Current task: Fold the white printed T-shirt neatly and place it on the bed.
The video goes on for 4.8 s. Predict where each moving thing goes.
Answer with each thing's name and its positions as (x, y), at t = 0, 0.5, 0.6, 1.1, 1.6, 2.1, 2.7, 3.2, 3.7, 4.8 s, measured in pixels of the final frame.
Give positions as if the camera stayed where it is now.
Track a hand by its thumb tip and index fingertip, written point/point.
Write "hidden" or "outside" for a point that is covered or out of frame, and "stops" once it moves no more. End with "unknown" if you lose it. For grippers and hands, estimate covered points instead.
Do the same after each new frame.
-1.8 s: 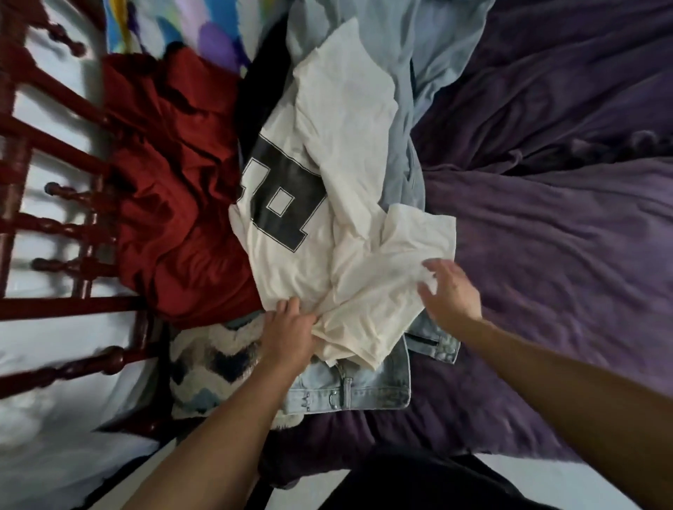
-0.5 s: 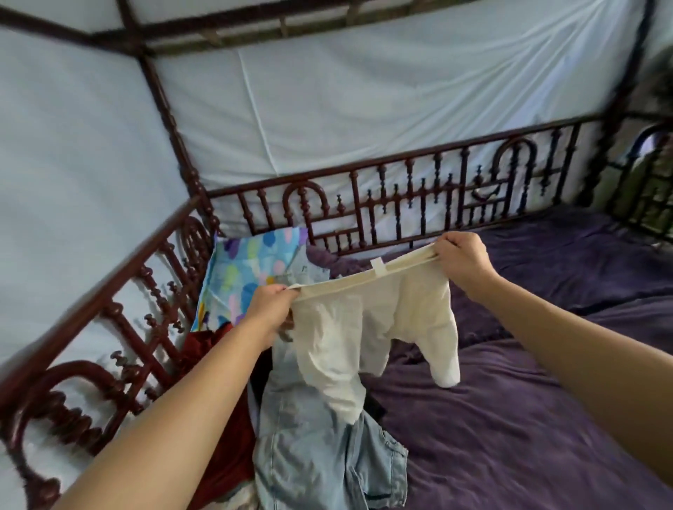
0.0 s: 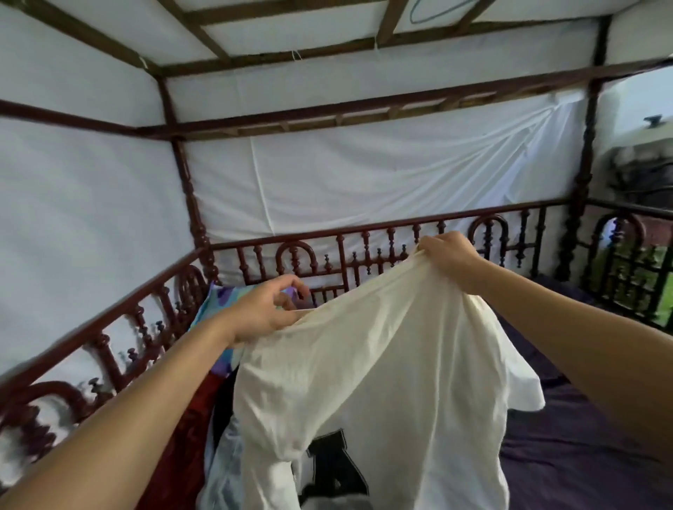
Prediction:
white printed T-shirt: (384, 400) (429, 399) (425, 397) (425, 431) (575, 468) (672, 474) (590, 455) (545, 480) (547, 476) (563, 490)
left hand: (317, 314)/(311, 301) (350, 319)/(345, 310) (310, 301)/(314, 287) (340, 334)/(346, 305) (416, 328)/(419, 333) (504, 421)/(511, 418) (464, 377)/(467, 377) (451, 400)/(445, 394) (467, 391)/(462, 395) outside
right hand: (421, 246)/(420, 260) (480, 227)/(480, 240) (481, 237)/(488, 253) (510, 267)/(562, 283) outside outside (618, 344)/(618, 344) (540, 380)/(544, 384) (548, 391)/(559, 396) outside

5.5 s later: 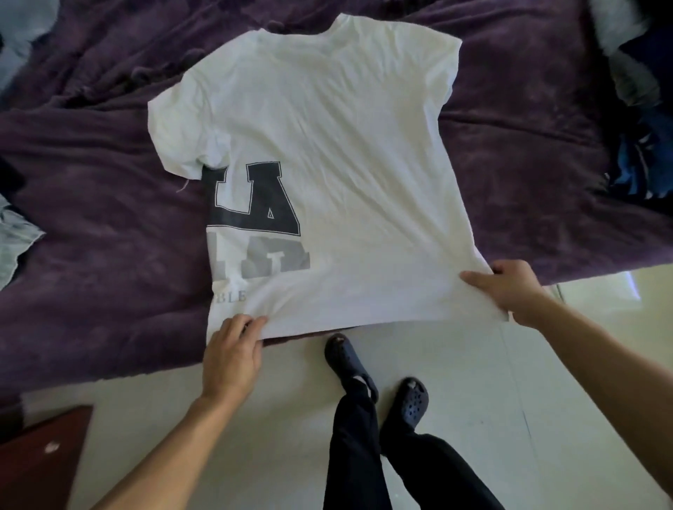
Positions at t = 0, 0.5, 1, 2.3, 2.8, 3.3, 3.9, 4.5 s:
white printed T-shirt: (331, 189) (329, 183) (338, 181) (344, 157) (297, 192) (305, 193) (304, 187) (302, 177)
left hand: (252, 342)/(260, 325) (355, 285)/(353, 279) (480, 263)/(447, 263) (444, 272)/(438, 264) (337, 293)/(328, 284) (381, 290)/(366, 277) (380, 285)/(359, 268) (420, 323)/(413, 335)
right hand: (459, 279)/(475, 288) (491, 211)/(498, 203) (438, 80)/(443, 90) outside (290, 50)/(285, 42) (305, 136)/(288, 135) (355, 57)/(335, 34) (380, 189)/(357, 170)

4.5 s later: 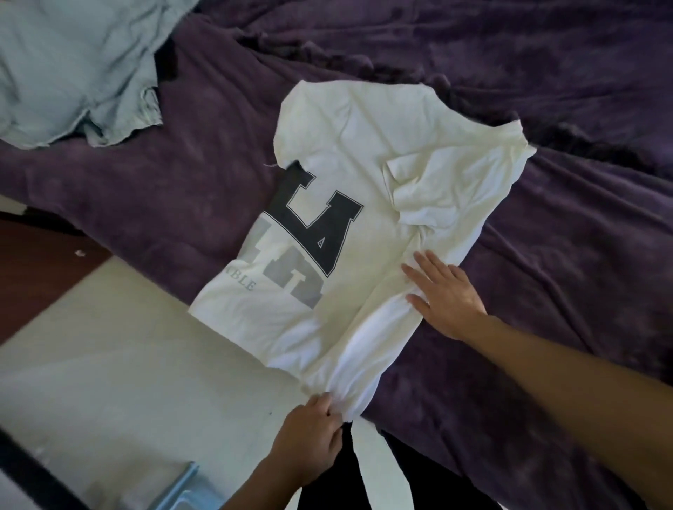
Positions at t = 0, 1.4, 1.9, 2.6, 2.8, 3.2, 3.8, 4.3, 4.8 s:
white printed T-shirt: (352, 237) (364, 232) (384, 251) (380, 256) (371, 263) (373, 258) (378, 245) (414, 211) (415, 208)
left hand: (341, 427)/(332, 428) (262, 314)/(286, 278) (283, 365)/(303, 334) (270, 333)/(250, 341) (272, 336)/(269, 318) (251, 338)/(271, 335) (309, 267)/(294, 267) (367, 194)/(356, 203) (335, 245)/(334, 244)
right hand: (409, 293)/(405, 261) (449, 166)/(450, 154) (461, 177)/(484, 166) (356, 317)/(358, 310) (305, 438)/(331, 382) (345, 417)/(343, 381) (403, 327)/(409, 338) (430, 262)/(456, 237) (462, 262)/(458, 278)

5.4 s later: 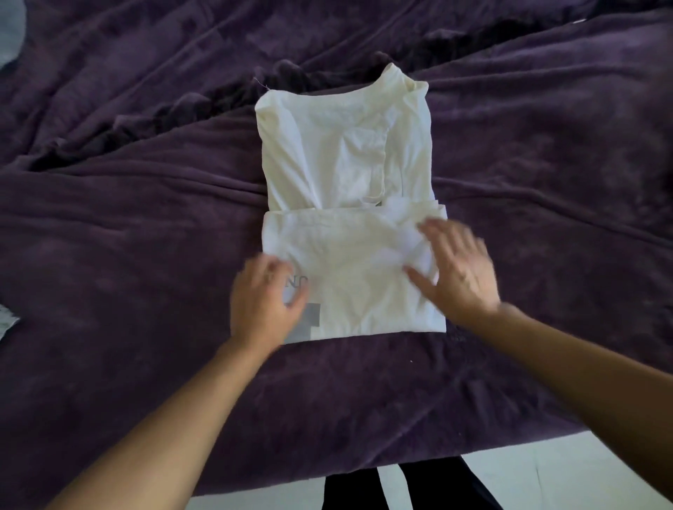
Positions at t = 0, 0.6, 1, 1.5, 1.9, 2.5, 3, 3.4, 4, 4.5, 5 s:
white printed T-shirt: (352, 216) (351, 213) (347, 159) (346, 153) (360, 221) (361, 265) (453, 287) outside outside outside outside
left hand: (304, 284)/(289, 269) (279, 309)/(295, 296) (262, 116)/(256, 119) (279, 127)/(278, 105) (276, 273)/(289, 258) (284, 237)/(270, 254) (376, 226)/(361, 205) outside outside outside outside
right hand: (405, 267)/(422, 223) (440, 298)/(421, 288) (413, 89)/(417, 99) (397, 111)/(400, 98) (465, 259)/(447, 243) (437, 232)/(455, 250) (559, 264)/(563, 282) outside outside outside outside

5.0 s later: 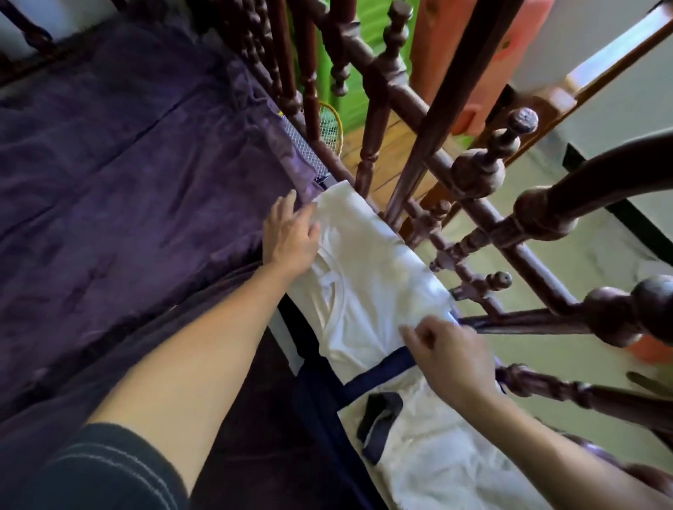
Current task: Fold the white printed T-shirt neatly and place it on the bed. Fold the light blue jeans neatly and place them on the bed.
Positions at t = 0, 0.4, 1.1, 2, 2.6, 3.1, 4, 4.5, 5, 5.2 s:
left hand: (315, 224)/(312, 202) (327, 245)/(319, 227) outside unknown
right hand: (405, 325)/(421, 350) (355, 328)/(366, 282) outside unknown

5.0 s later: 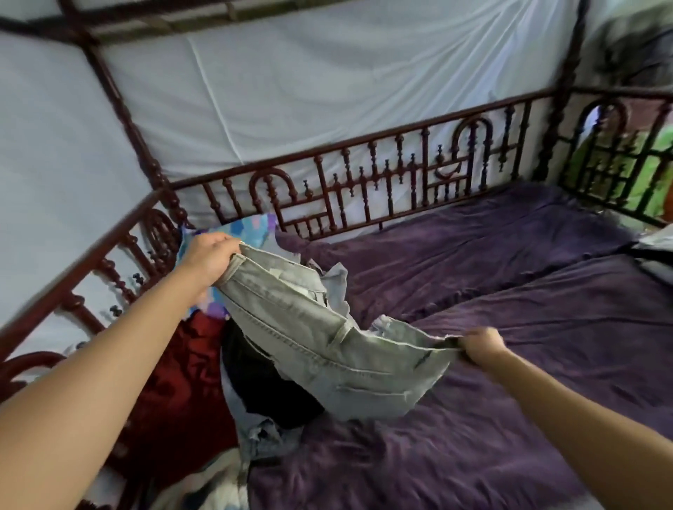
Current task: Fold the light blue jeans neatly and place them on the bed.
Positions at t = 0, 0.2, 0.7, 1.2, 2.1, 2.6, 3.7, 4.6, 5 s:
light blue jeans: (331, 352) (323, 319) (331, 247) (350, 280) (445, 284) (603, 295) (580, 336) (512, 318) (532, 323)
left hand: (239, 246)/(247, 251) (194, 235)/(191, 252) (155, 55)/(152, 50) (192, 136)/(188, 119) (401, 138)/(409, 137) (573, 209)/(583, 211) (468, 330)/(466, 330) (383, 299)/(376, 297) (447, 353)/(436, 363)
right hand: (456, 344)/(452, 349) (477, 231)/(462, 227) outside (470, 104)/(479, 77) (600, 216)/(609, 214) outside (577, 315)/(568, 312) (454, 287)/(454, 289) (487, 348)/(488, 340)

